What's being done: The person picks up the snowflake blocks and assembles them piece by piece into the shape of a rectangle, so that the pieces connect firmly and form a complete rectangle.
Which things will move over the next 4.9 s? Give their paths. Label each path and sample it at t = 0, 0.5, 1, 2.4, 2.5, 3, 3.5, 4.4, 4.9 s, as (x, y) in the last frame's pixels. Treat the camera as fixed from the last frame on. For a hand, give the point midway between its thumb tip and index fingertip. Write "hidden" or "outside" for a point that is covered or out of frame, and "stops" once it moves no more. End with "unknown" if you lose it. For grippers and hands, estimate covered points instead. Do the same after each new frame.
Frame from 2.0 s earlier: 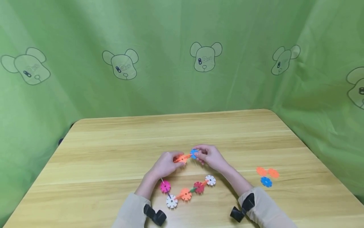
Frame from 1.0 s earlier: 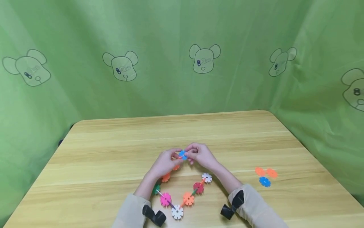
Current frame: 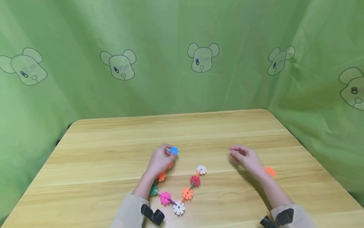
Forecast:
multicolored snowflake block assembly: (177, 185) (177, 182) (177, 179) stops
orange snowflake block: (259, 170) (259, 170) (258, 170) (195, 148) (191, 148) (177, 148) (175, 149) stops
right hand: (238, 149) (263, 159) (264, 169) (203, 147) (200, 146) (187, 147) (186, 148) stops

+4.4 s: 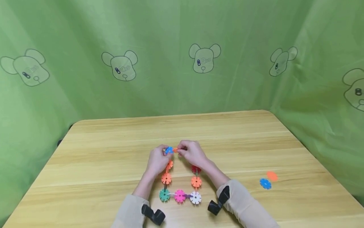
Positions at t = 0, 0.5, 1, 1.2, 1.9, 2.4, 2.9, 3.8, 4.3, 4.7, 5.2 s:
orange snowflake block: (272, 176) (272, 176) (272, 176) (272, 176) (272, 176) (272, 176) (273, 176) (234, 157) (204, 152) (188, 151) (184, 152)
right hand: (186, 150) (186, 152) (194, 150) (203, 148) (256, 153) (277, 167) (278, 174) (242, 156) (213, 151) (197, 149) (192, 150)

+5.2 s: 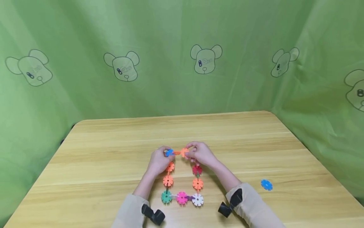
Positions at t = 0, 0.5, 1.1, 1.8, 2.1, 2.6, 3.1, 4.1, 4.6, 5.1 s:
right hand: (194, 151) (193, 151) (193, 151) (193, 152) (191, 151) (192, 151) (197, 149) (261, 161) (271, 176) (271, 182)

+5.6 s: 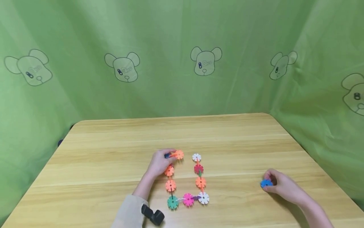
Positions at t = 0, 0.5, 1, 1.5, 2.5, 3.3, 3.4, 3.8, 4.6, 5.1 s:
blue snowflake block: (266, 184) (242, 166) (214, 154) (195, 151) (188, 152) stops
right hand: (269, 183) (245, 165) (219, 152) (203, 149) (196, 151) (195, 152) (195, 152) (195, 153) (195, 152) (204, 154)

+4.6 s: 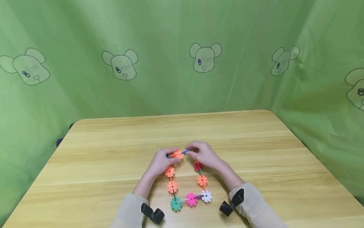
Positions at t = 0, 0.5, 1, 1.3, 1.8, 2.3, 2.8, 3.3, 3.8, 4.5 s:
multicolored snowflake block assembly: (187, 180) (186, 180) (186, 179) (187, 179) (187, 179) (186, 180) (186, 180) (187, 180) (188, 177) (184, 159)
blue snowflake block: (168, 155) (168, 155) (168, 155) (168, 155) (168, 156) (168, 157) (168, 156) (169, 156) (168, 155) (159, 151)
orange snowflake block: (173, 155) (172, 155) (172, 155) (172, 155) (173, 155) (173, 156) (173, 156) (173, 156) (172, 154) (163, 148)
orange snowflake block: (180, 154) (179, 154) (179, 154) (179, 154) (179, 154) (179, 155) (180, 155) (179, 155) (178, 153) (167, 145)
blue snowflake block: (185, 151) (186, 152) (186, 152) (185, 152) (186, 152) (186, 153) (186, 154) (186, 153) (185, 150) (171, 139)
left hand: (189, 153) (188, 152) (188, 152) (188, 153) (189, 153) (189, 154) (189, 153) (190, 153) (188, 151) (176, 143)
right hand: (195, 150) (204, 152) (203, 150) (203, 149) (203, 148) (202, 150) (202, 150) (206, 151) (214, 172) (209, 154)

